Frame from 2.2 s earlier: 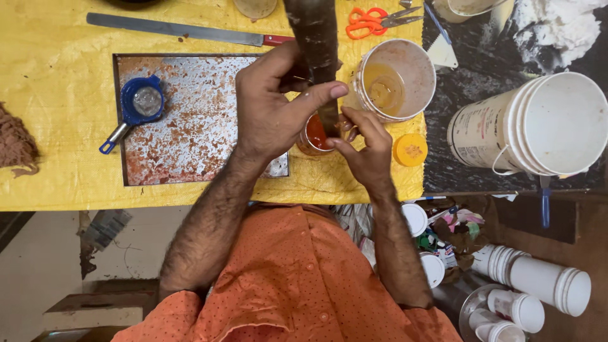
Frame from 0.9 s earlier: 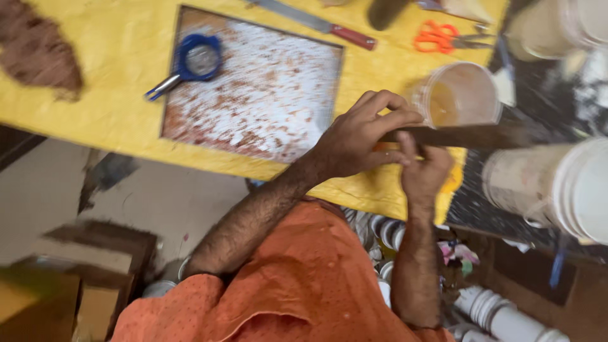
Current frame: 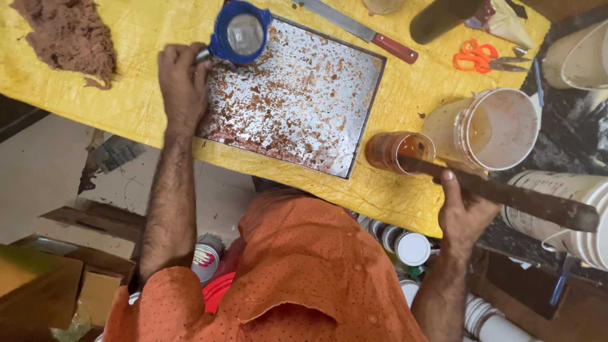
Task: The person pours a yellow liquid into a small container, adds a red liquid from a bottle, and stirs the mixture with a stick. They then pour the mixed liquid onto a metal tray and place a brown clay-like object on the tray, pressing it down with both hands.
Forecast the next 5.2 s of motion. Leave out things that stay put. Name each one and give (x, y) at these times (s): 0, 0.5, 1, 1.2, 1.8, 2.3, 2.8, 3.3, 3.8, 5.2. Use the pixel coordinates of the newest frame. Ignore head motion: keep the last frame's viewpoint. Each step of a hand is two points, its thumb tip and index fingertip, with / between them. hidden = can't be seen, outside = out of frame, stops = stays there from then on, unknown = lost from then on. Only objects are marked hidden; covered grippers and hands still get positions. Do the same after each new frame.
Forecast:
long palette knife with dark brown handle: (494, 190) (498, 189) (493, 184) (485, 178) (492, 186) (489, 181) (505, 186) (491, 177) (492, 188) (502, 181)
blue strainer: (234, 38) (240, 47) (226, 33) (217, 32) (169, 18) (184, 29) stops
left hand: (209, 63)/(205, 49) (212, 64)/(209, 49) (196, 55)/(192, 40) (190, 51)/(186, 37) (156, 54)/(147, 38) (310, 132)/(316, 88) (402, 187)/(411, 136) stops
right hand: (449, 173)/(453, 167) (456, 167)/(463, 161) (456, 168)/(460, 167) (454, 171)/(459, 165) (450, 168)/(452, 169) (451, 163)/(455, 161) (468, 165)/(467, 166) (449, 174)/(449, 169) (451, 178)/(453, 174) (465, 167)/(466, 164)

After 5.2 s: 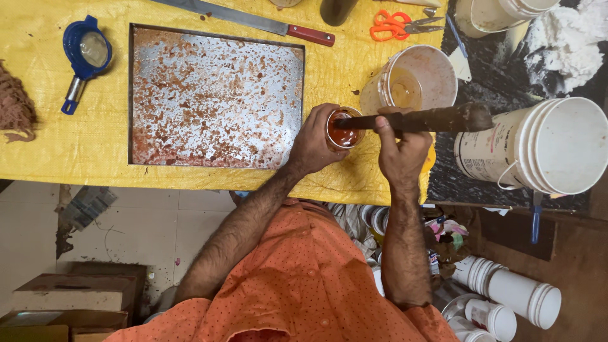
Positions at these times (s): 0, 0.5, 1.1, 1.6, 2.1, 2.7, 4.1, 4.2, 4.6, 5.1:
long palette knife with dark brown handle: (414, 121) (415, 124) (464, 153) (482, 172) (487, 177) (457, 198) (478, 94) stops
clear jar of red-orange liquid: (343, 128) (342, 129) (344, 129) (343, 131) (344, 131) (341, 133) (343, 135) (343, 136) (343, 136) (281, 110)
small clear plastic cup: hidden hidden hidden hidden hidden (400, 94) hidden hidden hidden (476, 59)
left hand: (347, 155)/(335, 105) (347, 155)/(335, 106) (347, 154)/(335, 107) (346, 156)/(335, 108) (346, 156)/(335, 108) (344, 155)/(335, 111) (349, 162)/(336, 111) (351, 161)/(334, 112) (351, 158)/(332, 113) (292, 131)/(259, 79)
right hand: (378, 117)/(379, 114) (378, 127)/(379, 121) (425, 144)/(427, 141) (557, 222)/(553, 209) (592, 276)/(560, 245) (459, 186)/(459, 181) (419, 76)/(417, 73) (421, 77)/(419, 72) (452, 85)/(458, 93) (481, 72)/(494, 81)

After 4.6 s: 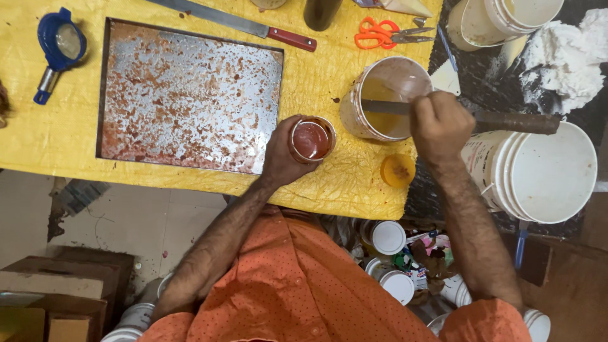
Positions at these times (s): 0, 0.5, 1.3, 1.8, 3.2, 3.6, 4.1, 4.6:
clear jar of red-orange liquid: (311, 140) (237, 112) (108, 87) (96, 80) (78, 107) (77, 108) (87, 113) (80, 115)
small clear plastic cup: hidden (435, 71) (171, 104) (177, 102) (158, 97) stops
left hand: (320, 163)/(300, 116) (251, 133)/(211, 78) (104, 100)/(96, 55) (108, 111)/(73, 48) (106, 133)/(38, 80) (106, 130)/(36, 81) (117, 138)/(48, 87) (111, 136)/(40, 88)
right hand: (419, 95)/(423, 105) (440, 85)/(452, 96) (180, 111)/(186, 96) (190, 107)/(193, 95) (160, 104)/(156, 93) (140, 79)/(143, 75) (152, 102)/(154, 95) (145, 86)/(148, 84)

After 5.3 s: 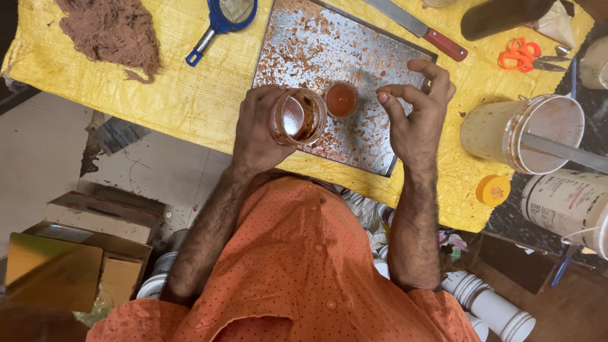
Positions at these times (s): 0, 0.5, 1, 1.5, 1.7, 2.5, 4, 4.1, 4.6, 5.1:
clear jar of red-orange liquid: (297, 117) (297, 118) (296, 118) (299, 117) (307, 116) (323, 113) (446, 180) (450, 178) (454, 176) (471, 156)
small clear plastic cup: (340, 100) (340, 100) (340, 100) (361, 100) (373, 98) (372, 111) hidden hidden (553, 152) (605, 177)
left hand: (308, 141)/(283, 90) (303, 139)/(285, 90) (304, 139)/(279, 88) (306, 141)/(287, 86) (311, 142)/(297, 85) (331, 143)/(316, 85) (476, 198)/(483, 161) (478, 198)/(485, 161) (476, 199)/(489, 158) (484, 182)/(511, 141)
right hand: (374, 98)/(379, 93) (336, 106)/(333, 96) (363, 104)/(368, 93) (374, 105)/(376, 91) (388, 106)/(395, 85) (389, 133)/(389, 138) (536, 135)/(540, 132) (519, 144)/(521, 140) (562, 154)/(564, 143) outside

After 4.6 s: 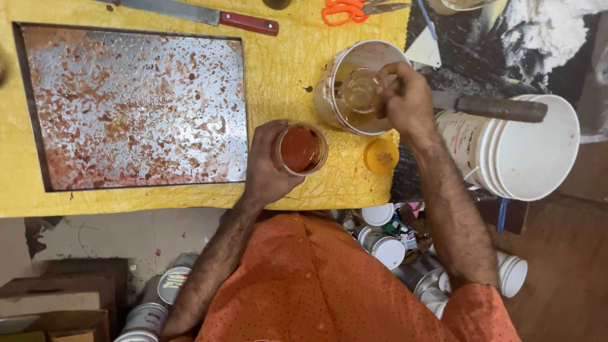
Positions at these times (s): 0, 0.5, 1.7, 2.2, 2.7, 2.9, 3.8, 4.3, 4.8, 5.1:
clear jar of red-orange liquid: (299, 150) (303, 124) (290, 131) (292, 124) stops
small clear plastic cup: (363, 91) (352, 109) (305, 132) (301, 119) (301, 123) (304, 119) (385, 78) (391, 80) (381, 91) (378, 91)
dark brown bottle: outside outside hidden hidden hidden hidden (266, 51) (237, 87) (231, 90) (231, 88)
left hand: (309, 171)/(284, 125) (308, 149)/(292, 99) (297, 161)/(273, 105) (266, 197)/(279, 155) (247, 175)/(255, 129) (241, 134)/(236, 84) (282, 74)/(287, 33) (278, 111)/(286, 95) (272, 113)/(282, 99) (269, 112)/(282, 97)
right hand: (380, 89)/(378, 75) (380, 109)/(385, 93) (319, 146)/(321, 145) (314, 142)/(311, 129) (317, 142)/(318, 143) (319, 138)/(321, 137) (391, 90)/(407, 82) (394, 86)/(406, 78) (392, 84)/(404, 77) (392, 85)/(395, 90)

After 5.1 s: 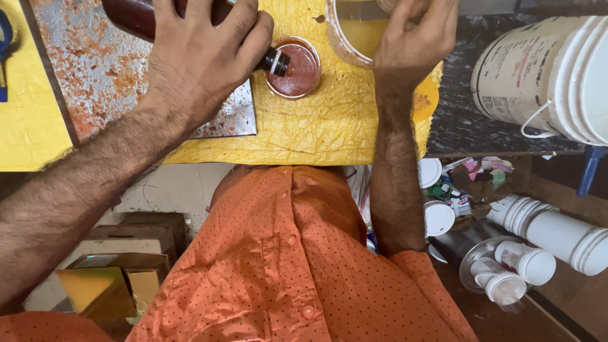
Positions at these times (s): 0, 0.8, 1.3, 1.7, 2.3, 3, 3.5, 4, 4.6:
clear jar of red-orange liquid: (292, 67) (292, 67) (292, 67) (292, 67) (292, 67) (292, 67) (292, 67) (306, 73) (169, 85)
small clear plastic cup: (391, 4) hidden hidden hidden hidden outside outside (399, 14) (225, 88)
dark brown bottle: (185, 19) (182, 19) (183, 21) (186, 22) (187, 21) outside outside stops
left hand: (236, 47)/(245, 22) (239, 42)/(244, 21) (237, 43)/(246, 23) (236, 46)/(247, 27) (232, 43)/(249, 27) outside outside (316, 105)/(292, 40) (177, 110)/(125, 47)
right hand: outside outside/(412, 5) outside/(411, 10) unknown

